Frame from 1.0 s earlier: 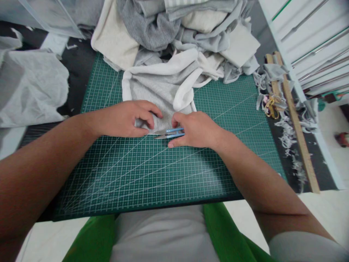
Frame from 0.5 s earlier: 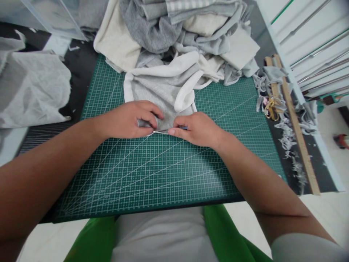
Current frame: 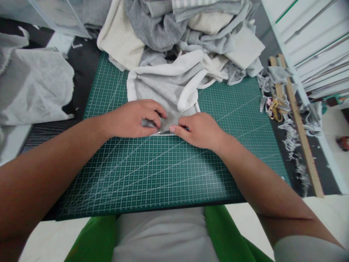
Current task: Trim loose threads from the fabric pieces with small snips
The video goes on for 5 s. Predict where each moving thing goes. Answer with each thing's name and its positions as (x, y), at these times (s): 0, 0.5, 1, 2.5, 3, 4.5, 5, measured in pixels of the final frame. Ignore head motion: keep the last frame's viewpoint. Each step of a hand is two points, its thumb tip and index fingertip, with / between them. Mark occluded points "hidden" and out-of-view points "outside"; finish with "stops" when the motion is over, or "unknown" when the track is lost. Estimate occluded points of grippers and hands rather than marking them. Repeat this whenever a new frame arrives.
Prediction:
right hand: (169, 127)/(182, 133) (167, 131)/(180, 134) (171, 141)/(176, 130) (168, 128)/(179, 134) (167, 129)/(178, 132) (166, 130)/(177, 133) (163, 129)/(176, 131)

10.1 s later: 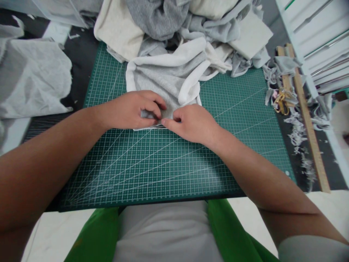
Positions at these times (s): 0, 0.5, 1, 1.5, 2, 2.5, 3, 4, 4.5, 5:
left hand: (159, 122)/(161, 122) (159, 122)/(160, 122) (159, 121)/(160, 122) (158, 122)/(161, 122) (157, 123)/(161, 122) (140, 125)/(150, 122) (138, 126)/(152, 128) stops
right hand: (162, 120)/(175, 128) (161, 121)/(174, 125) (162, 120)/(175, 127) (161, 121)/(173, 125) (160, 122)/(173, 125) (160, 122)/(174, 128) (161, 122)/(175, 128) (156, 123)/(172, 127) (154, 119)/(166, 122) (159, 120)/(171, 128)

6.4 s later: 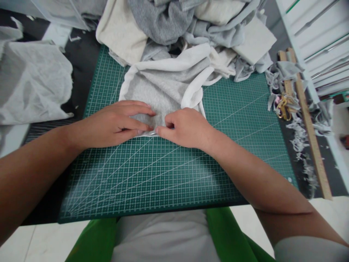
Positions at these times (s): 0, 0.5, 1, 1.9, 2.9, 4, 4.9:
left hand: (142, 131)/(152, 134) (141, 133)/(149, 138) (141, 131)/(148, 137) stops
right hand: (158, 128)/(170, 134) (157, 129)/(169, 133) (155, 129)/(165, 132) (154, 128)/(167, 133) stops

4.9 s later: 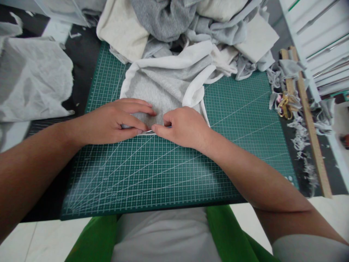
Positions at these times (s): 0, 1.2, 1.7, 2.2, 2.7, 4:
right hand: (153, 126)/(166, 131) (152, 127)/(164, 132) (151, 126)/(164, 131) (150, 126)/(164, 129) (151, 126)/(164, 131) (146, 126)/(155, 125)

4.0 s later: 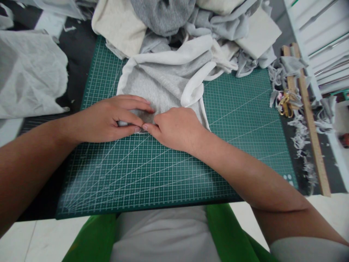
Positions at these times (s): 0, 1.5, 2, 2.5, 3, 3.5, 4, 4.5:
blue thread snips: (147, 128) (198, 118) (198, 122) (197, 121) (195, 121) (192, 120) stops
gray fabric piece with white trim: (166, 84) (193, 86) stops
left hand: (140, 127)/(148, 131) (174, 113)/(169, 116) (171, 124)/(176, 126) (168, 123)/(176, 126) (166, 121)/(177, 127) (168, 122)/(178, 126) stops
right hand: (144, 124)/(154, 123) (197, 112)/(203, 122) (194, 116)/(203, 125) (193, 117)/(204, 126) (191, 116)/(203, 125) (188, 115)/(198, 125) (186, 114)/(197, 125) (185, 117)/(197, 124)

